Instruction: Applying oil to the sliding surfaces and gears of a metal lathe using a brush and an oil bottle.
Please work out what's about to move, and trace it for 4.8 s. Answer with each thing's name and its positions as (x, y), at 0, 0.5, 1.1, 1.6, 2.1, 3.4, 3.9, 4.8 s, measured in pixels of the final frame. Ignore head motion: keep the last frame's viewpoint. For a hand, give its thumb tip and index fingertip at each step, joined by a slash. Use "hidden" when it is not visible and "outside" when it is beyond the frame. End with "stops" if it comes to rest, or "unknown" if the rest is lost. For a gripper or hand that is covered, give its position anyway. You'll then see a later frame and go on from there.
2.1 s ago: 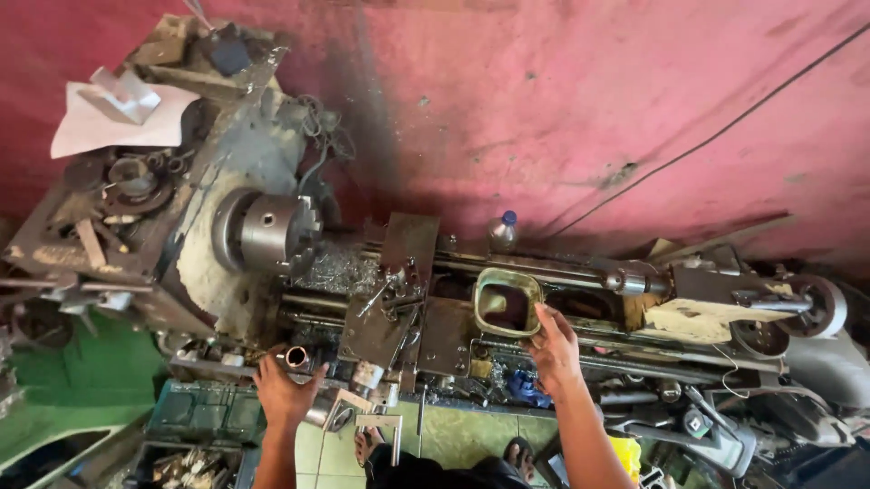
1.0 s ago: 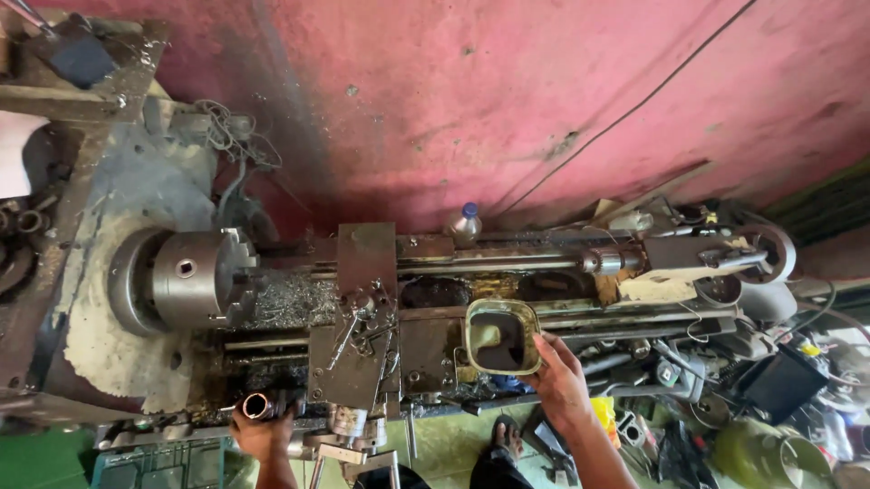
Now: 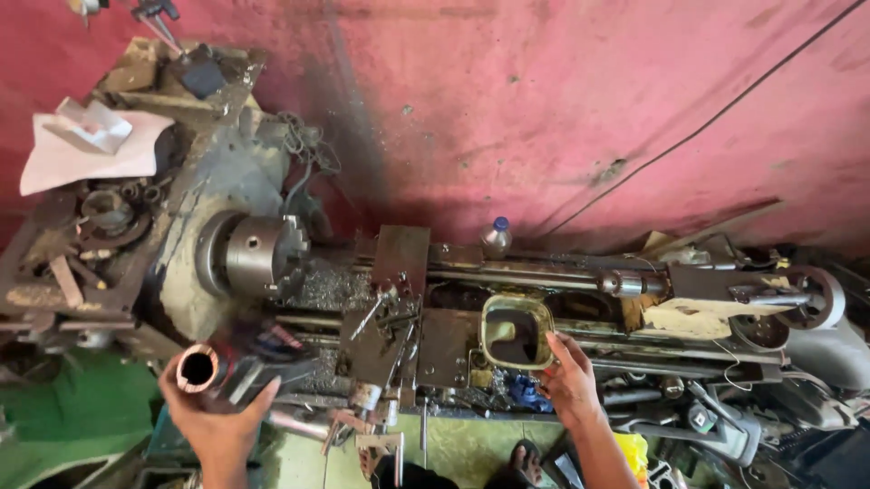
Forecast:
dark grey oil bottle with red neck ring: (247, 367) (450, 326) (461, 321) (446, 299) (474, 322) (475, 314) (474, 287) (463, 276)
square greenish plastic oil tub: (517, 333) (536, 339) (536, 346) (533, 347) (522, 350) (529, 342) (531, 339) (522, 329)
left hand: (268, 380)/(190, 354) (428, 345)/(427, 279) (417, 309)/(459, 285) (435, 291)/(423, 260) (484, 322)/(445, 289) (500, 343)/(450, 284) (472, 326)/(475, 263) (447, 302)/(495, 282)
right hand: (550, 338)/(553, 338) (573, 347)/(574, 345) (569, 353)/(572, 353) (567, 355)/(568, 355) (550, 356)/(550, 340) (562, 354)/(569, 336) (564, 352)/(569, 333) (554, 334)/(561, 317)

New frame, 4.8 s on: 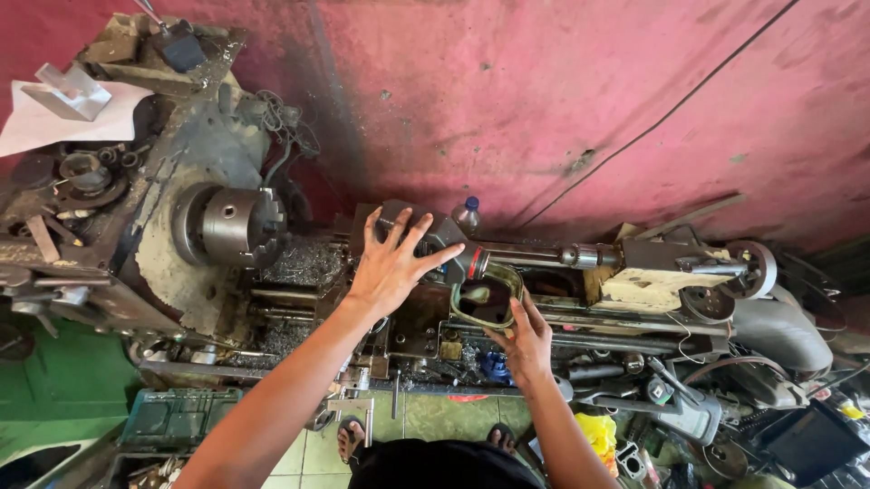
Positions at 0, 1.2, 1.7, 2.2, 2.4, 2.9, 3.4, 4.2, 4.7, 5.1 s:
dark grey oil bottle with red neck ring: (428, 244) (439, 245) (441, 242) (441, 240) (442, 242) (442, 241) (442, 239) (442, 244) (441, 263) (441, 266)
left hand: (414, 271)/(457, 248) (424, 269)/(466, 263) (423, 269)/(468, 262) (424, 270)/(467, 263) (424, 272)/(469, 265) (423, 272)/(470, 265) (425, 268)/(472, 264) (425, 271)/(472, 263) (424, 294)/(469, 267) (426, 299)/(470, 267)

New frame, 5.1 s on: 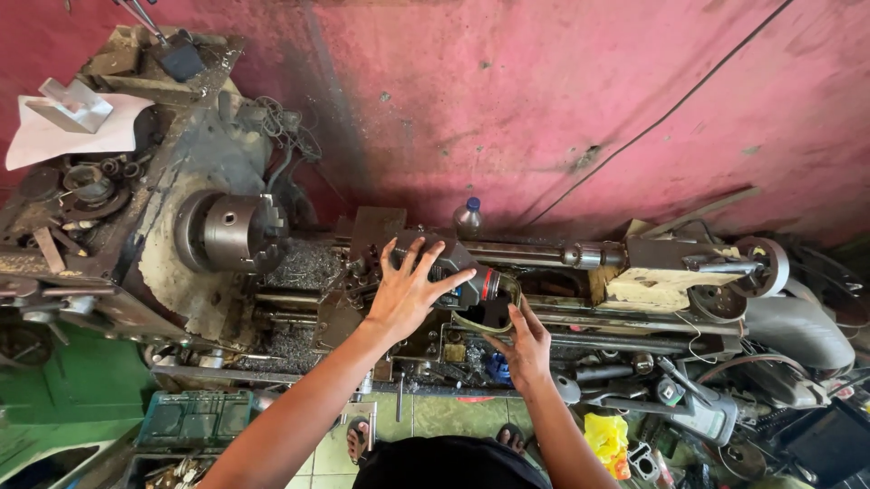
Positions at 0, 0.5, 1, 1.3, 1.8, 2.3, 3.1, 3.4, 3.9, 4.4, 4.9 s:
dark grey oil bottle with red neck ring: (440, 269) (440, 268) (445, 241) (447, 247) (424, 255) (222, 298) (264, 318) (277, 321) (294, 347) (289, 348) (288, 352)
square greenish plastic oil tub: (485, 307) (485, 307) (486, 302) (487, 302) (485, 302) (485, 303) (473, 278) (471, 280) stops
left hand: (426, 302)/(469, 270) (427, 302)/(470, 271) (455, 280)/(450, 215) (462, 288)/(424, 218) (448, 290)/(395, 228) (267, 317)/(163, 299) (297, 332)/(240, 345) (309, 346)/(245, 346) (322, 371)/(264, 350) (319, 361)/(264, 354) (303, 360)/(251, 371)
right hand: (511, 307)/(519, 294) (511, 307)/(519, 294) (512, 308)/(521, 297) (513, 307)/(521, 296) (510, 307)/(518, 296) (511, 310)/(520, 299) (497, 282)/(506, 274) (494, 284)/(504, 278) (497, 287)/(508, 278) (495, 288)/(504, 281) (493, 293)/(503, 286)

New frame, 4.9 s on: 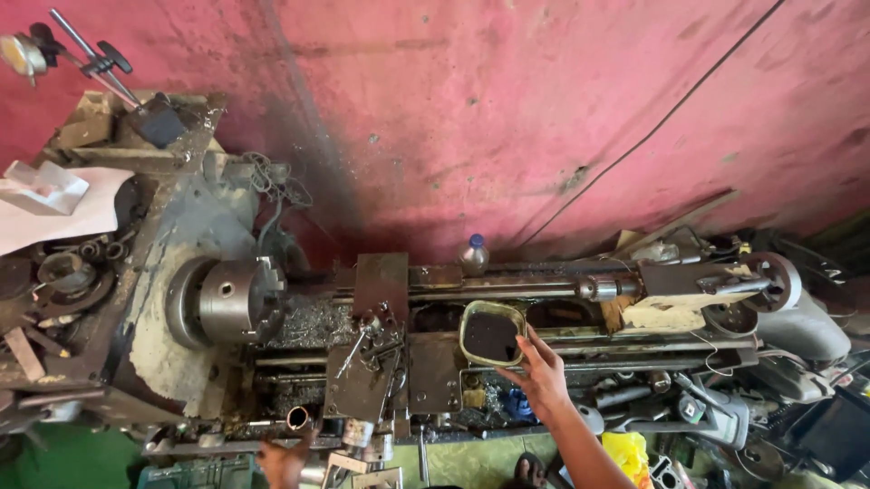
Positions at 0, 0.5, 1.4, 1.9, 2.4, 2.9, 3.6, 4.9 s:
square greenish plastic oil tub: (492, 333) (488, 341) (482, 380) (463, 381) (454, 377) (461, 343) (464, 327) (486, 332)
wooden paintbrush with red tip: hidden hidden (521, 356) (521, 356) (521, 354) (540, 326) (486, 327) (507, 321)
left hand: (316, 424)/(259, 443) (451, 402)/(437, 372) (483, 424)/(466, 344) (463, 425)/(442, 354) (459, 418)/(428, 355) (471, 376)/(431, 318) (478, 359)/(439, 303) (496, 368)/(464, 305)
right hand: (518, 339)/(524, 327) (516, 345)/(518, 330) (503, 370)/(502, 354) (532, 352)/(541, 353) (528, 368)/(534, 371) (564, 310)/(564, 308) (488, 319)/(493, 317) (495, 315)/(500, 315)

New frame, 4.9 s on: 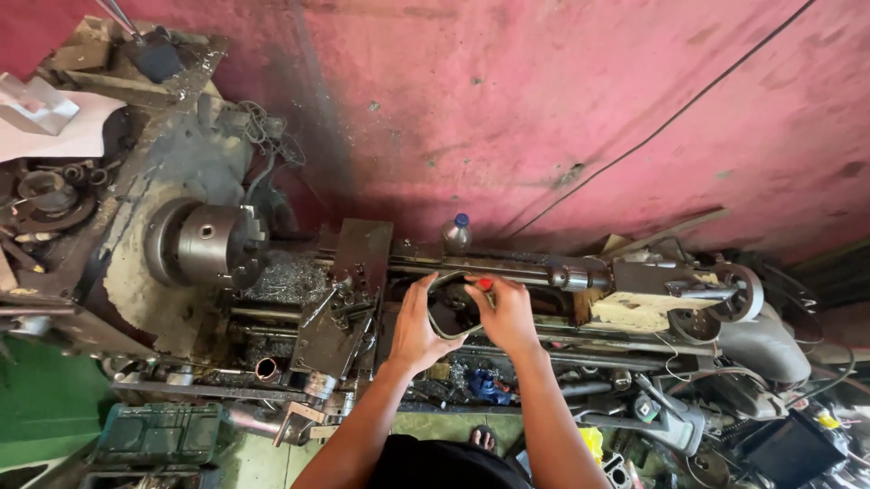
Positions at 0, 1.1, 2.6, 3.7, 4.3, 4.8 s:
square greenish plastic oil tub: (455, 304) (454, 314) (451, 321) (441, 333) (402, 390) (402, 383)
wooden paintbrush with red tip: (472, 289) (490, 285) (479, 287) (472, 289) (462, 283) (455, 296)
left hand: (461, 339)/(438, 275) (456, 352)/(429, 282) (447, 359)/(421, 288) (441, 370)/(413, 300) (404, 429)/(375, 360) (409, 425)/(376, 354)
right hand: (465, 287)/(470, 288) (498, 268)/(503, 272) (474, 276)/(490, 285) (476, 275)/(488, 285) (449, 286)/(474, 299) (443, 295)/(456, 304)

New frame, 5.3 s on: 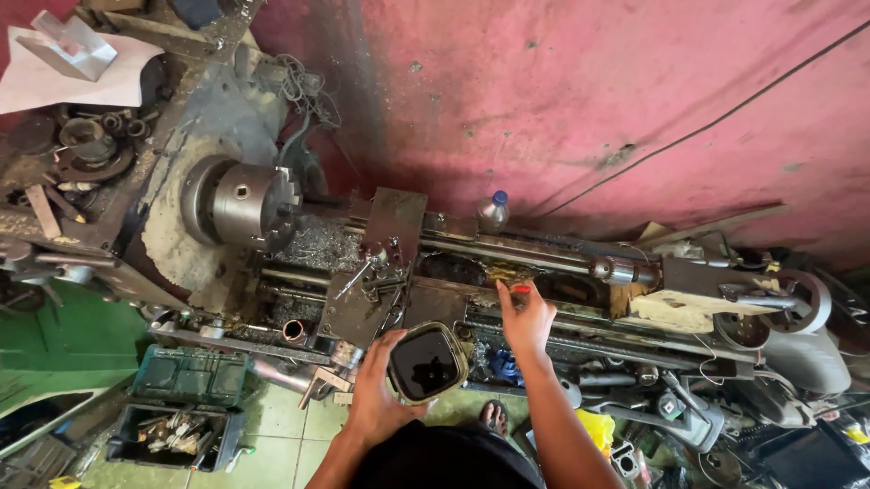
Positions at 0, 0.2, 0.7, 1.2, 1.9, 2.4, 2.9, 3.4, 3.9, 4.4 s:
wooden paintbrush with red tip: (514, 295) (519, 298) (506, 306) (502, 295) (490, 297) (505, 294) (504, 298) (512, 299) (451, 273) (518, 281)
right hand: (500, 284)/(507, 296) (507, 287)/(513, 296) (496, 300)/(505, 310) (507, 286)/(514, 306) (487, 287)/(496, 290) (504, 284)/(507, 293) (507, 287)/(511, 296) (521, 290)/(522, 299) (448, 260)/(454, 268) (527, 284)/(523, 280)

